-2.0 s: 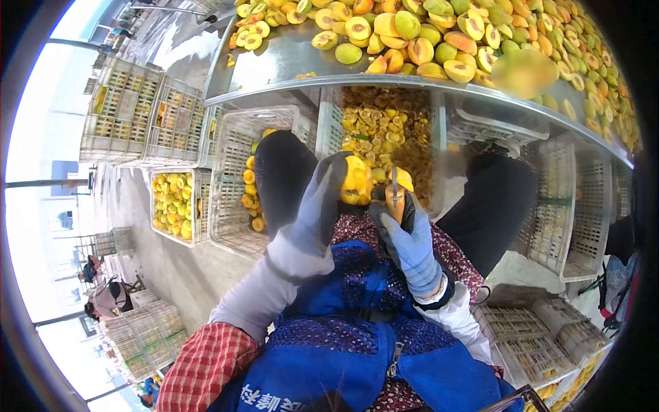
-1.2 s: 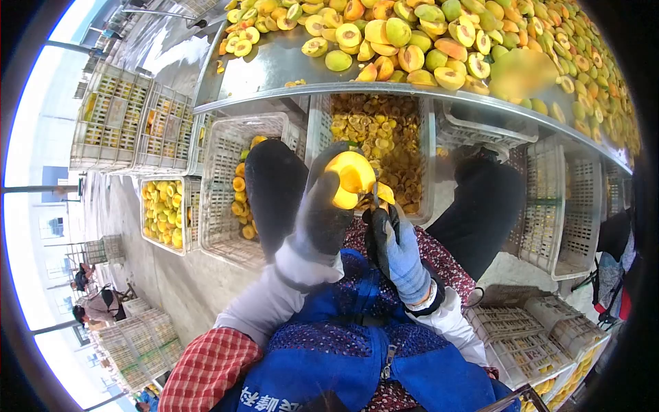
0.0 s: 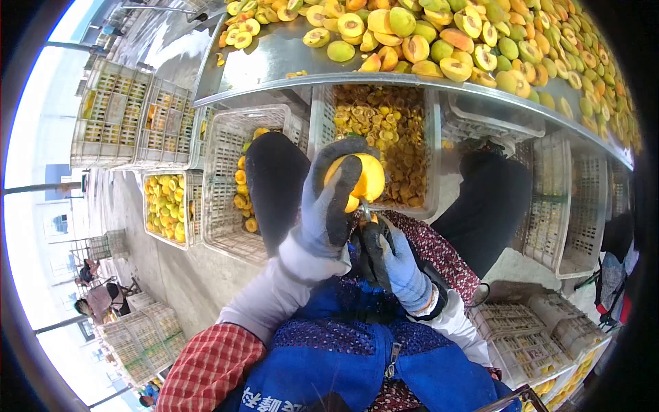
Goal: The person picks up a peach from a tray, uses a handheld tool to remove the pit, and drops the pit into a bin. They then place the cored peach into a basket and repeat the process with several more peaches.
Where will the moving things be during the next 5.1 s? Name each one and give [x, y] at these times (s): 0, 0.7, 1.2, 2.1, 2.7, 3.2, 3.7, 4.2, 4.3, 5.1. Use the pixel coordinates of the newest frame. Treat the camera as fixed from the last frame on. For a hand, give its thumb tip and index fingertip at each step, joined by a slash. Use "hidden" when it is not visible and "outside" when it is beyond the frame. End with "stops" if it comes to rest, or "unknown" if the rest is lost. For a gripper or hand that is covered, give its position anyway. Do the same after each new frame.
wooden-handled pitting tool: [371, 217] [402, 203] [411, 176] [409, 180] [402, 204] [395, 210] [402, 210] [405, 219] [402, 216] [397, 214]
yellow peach half: [358, 179] [220, 160] hidden hidden hidden hidden hidden hidden hidden hidden
green-skinned peach half: [341, 50] [341, 50] [347, 47] [397, 160] [389, 176] [397, 185] [394, 181] [412, 192] [402, 191] hidden
left hand: [356, 163]/[360, 146] [232, 148]/[226, 144] [351, 54]/[332, 37] [391, 156]/[390, 124] [370, 154]/[394, 154] [377, 173]/[391, 165] [412, 180]/[418, 170] [407, 169]/[422, 176] [391, 161]/[409, 173] [344, 43]/[327, 28]
right hand: [366, 245]/[363, 220] [398, 209]/[389, 210] [409, 175]/[397, 175] [392, 198]/[394, 179] [405, 227]/[414, 197] [387, 234]/[401, 206] [394, 233]/[404, 200] [417, 212]/[404, 235] [416, 207]/[404, 234] [409, 195]/[383, 226]

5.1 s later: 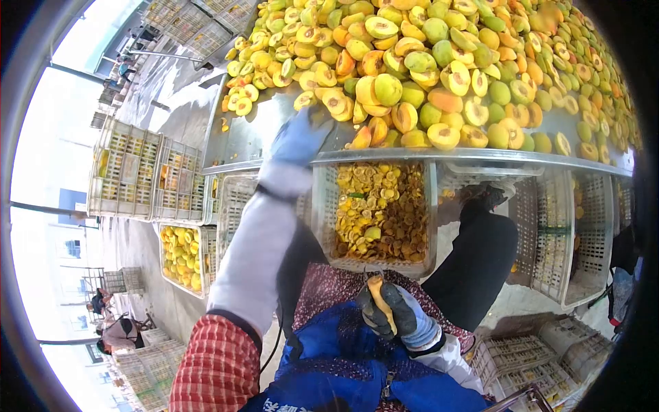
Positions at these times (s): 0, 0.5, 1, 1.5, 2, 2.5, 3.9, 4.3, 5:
wooden-handled pitting tool: [379, 296] [414, 239] [394, 264] [379, 291] [382, 304] [400, 293] [416, 249] [395, 272] [396, 291]
yellow-green peach half: [335, 101] [365, 183] [363, 253] [376, 272] [376, 277] [361, 266] hidden hidden hidden
red-orange peach half: [361, 138] [361, 138] [361, 138] [361, 138] [361, 138] [361, 138] [386, 245] [362, 254] [368, 267]
left hand: [332, 125]/[316, 107] [373, 209]/[368, 156] [341, 234]/[370, 237] [370, 266]/[376, 253] [388, 277]/[397, 263] [350, 245]/[366, 242] [363, 246]/[372, 228] [340, 255]/[354, 234] [371, 265]/[380, 251]
right hand: [389, 280]/[368, 304] [411, 244]/[400, 240] [383, 280]/[396, 259] [370, 306]/[382, 290] [393, 302]/[374, 308] [411, 281]/[393, 301] [401, 257]/[397, 246] [384, 288]/[390, 271] [385, 305]/[397, 284]

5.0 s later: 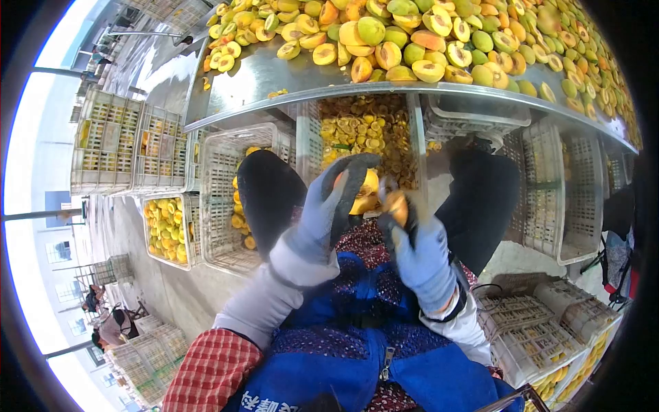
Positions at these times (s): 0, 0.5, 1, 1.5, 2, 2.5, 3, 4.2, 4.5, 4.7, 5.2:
wooden-handled pitting tool: [396, 206] [374, 216] [388, 222] [387, 227] [381, 235] [375, 229] [382, 222] [413, 179] [382, 170] [382, 164] [360, 207]
red-orange peach half: [361, 190] [362, 192] [361, 195] [366, 200] [385, 206] [376, 204] [208, 177] hidden hidden hidden hidden
golden peach half: hidden hidden hidden hidden hidden hidden hidden [368, 103] [357, 168] [356, 175] [353, 185]
left hand: [367, 174]/[374, 164] [356, 182]/[366, 174] [379, 195]/[373, 178] [377, 198]/[368, 185] [386, 194]/[394, 189] [374, 191]/[383, 188] [211, 172]/[196, 172] [363, 124]/[361, 92] [338, 188]/[343, 156] [338, 190]/[336, 149] [336, 176]/[347, 164]
right hand: [386, 224]/[397, 199] [365, 239]/[379, 209] [382, 242]/[383, 219] [378, 240]/[374, 221] [391, 225]/[373, 248] [387, 220]/[374, 243] [390, 210]/[371, 227] [428, 177]/[396, 186] [389, 163]/[370, 179] [366, 172]/[364, 173] [361, 227]/[371, 204]

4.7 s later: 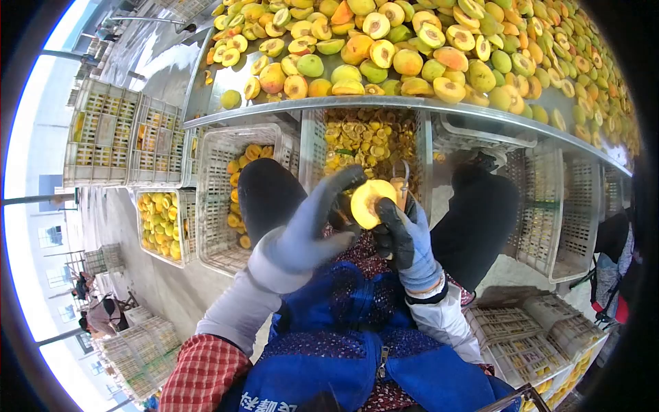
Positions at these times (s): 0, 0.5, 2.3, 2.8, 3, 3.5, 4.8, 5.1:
wooden-handled pitting tool: [399, 192] [374, 234] [389, 244] [405, 215] [407, 206] [393, 194] [387, 248] [387, 239]
golden peach half: [373, 203] [369, 211] [241, 198] hidden hidden hidden hidden hidden
orange-yellow peach half: [295, 87] [295, 87] [295, 87] [297, 86] [295, 85] [370, 191] [357, 219] [231, 166]
left hand: [356, 220]/[355, 174] [353, 202]/[364, 188] [233, 190]/[234, 178] [299, 87]/[287, 73] [299, 84]/[288, 77] [360, 179]/[367, 165] [347, 188]/[367, 195] [236, 161]/[225, 154]
right hand: [383, 200]/[379, 197] [373, 253]/[384, 231] [399, 230]/[380, 245] [415, 205]/[396, 216] [417, 198]/[398, 208] [386, 198]/[375, 200] [398, 233]/[383, 269] [394, 219]/[378, 239]

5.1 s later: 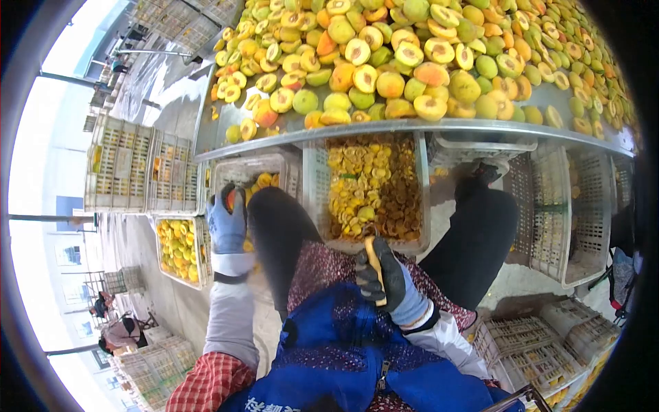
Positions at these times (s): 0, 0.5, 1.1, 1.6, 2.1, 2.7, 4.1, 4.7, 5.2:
wooden-handled pitting tool: [374, 260] [389, 227] [473, 192] [470, 181] [427, 192] [361, 236] [369, 262] [385, 253] [375, 240]
yellow peach half: [336, 117] [346, 111] hidden hidden [382, 203] [333, 226] [358, 239] [331, 233] hidden
left hand: [238, 193]/[229, 187] [343, 116]/[337, 100] [346, 169]/[342, 163] [403, 242]/[402, 223] [386, 214]/[384, 188] [308, 210]/[332, 206] [363, 235]/[368, 223] [310, 204]/[328, 210] [303, 136]/[295, 124]
right hand: [381, 241]/[365, 260] [400, 215]/[380, 228] [476, 191]/[460, 183] [478, 178]/[460, 175] [416, 197]/[418, 188] [356, 254]/[364, 234] [369, 272]/[355, 271] [396, 243]/[377, 265] [388, 228]/[369, 246]

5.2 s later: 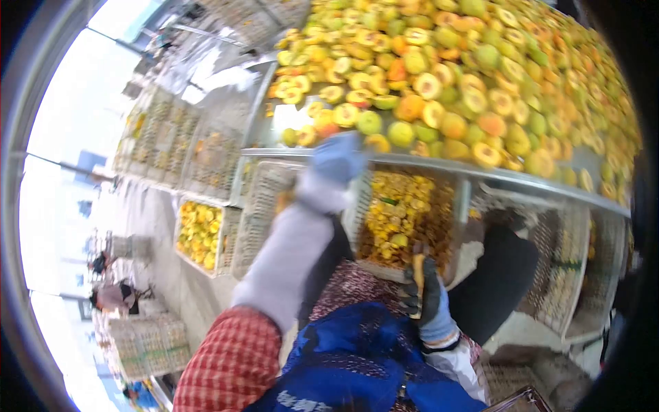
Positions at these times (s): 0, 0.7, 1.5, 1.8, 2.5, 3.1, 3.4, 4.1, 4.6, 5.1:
wooden-handled pitting tool: [418, 270] [415, 248] [410, 288] [414, 288] [413, 293] [412, 306] [414, 295] [423, 289] [436, 266] [422, 254]
orange-green peach half: [377, 143] [404, 231] [402, 265] [403, 261] [404, 271] [422, 279] [417, 272] [268, 208] hidden hidden
pale green peach half: [401, 134] [401, 134] [401, 134] [401, 134] [401, 134] [401, 134] [401, 134] [401, 134] [410, 134] [415, 236]
left hand: [372, 159]/[365, 144] [404, 218]/[418, 215] [410, 262]/[417, 253] [415, 263]/[420, 261] [409, 272]/[418, 260] [431, 275]/[440, 272] [421, 259]/[429, 268] [274, 207]/[263, 198] [419, 145]/[401, 121] [403, 224]/[421, 209]
right hand: [432, 261]/[411, 274] [417, 267]/[429, 242] [404, 304]/[417, 281] [403, 304]/[415, 282] [403, 307]/[417, 286] [426, 298]/[399, 316] [426, 287]/[410, 309] [436, 277]/[413, 291] [446, 256]/[427, 269] [416, 272]/[427, 253]

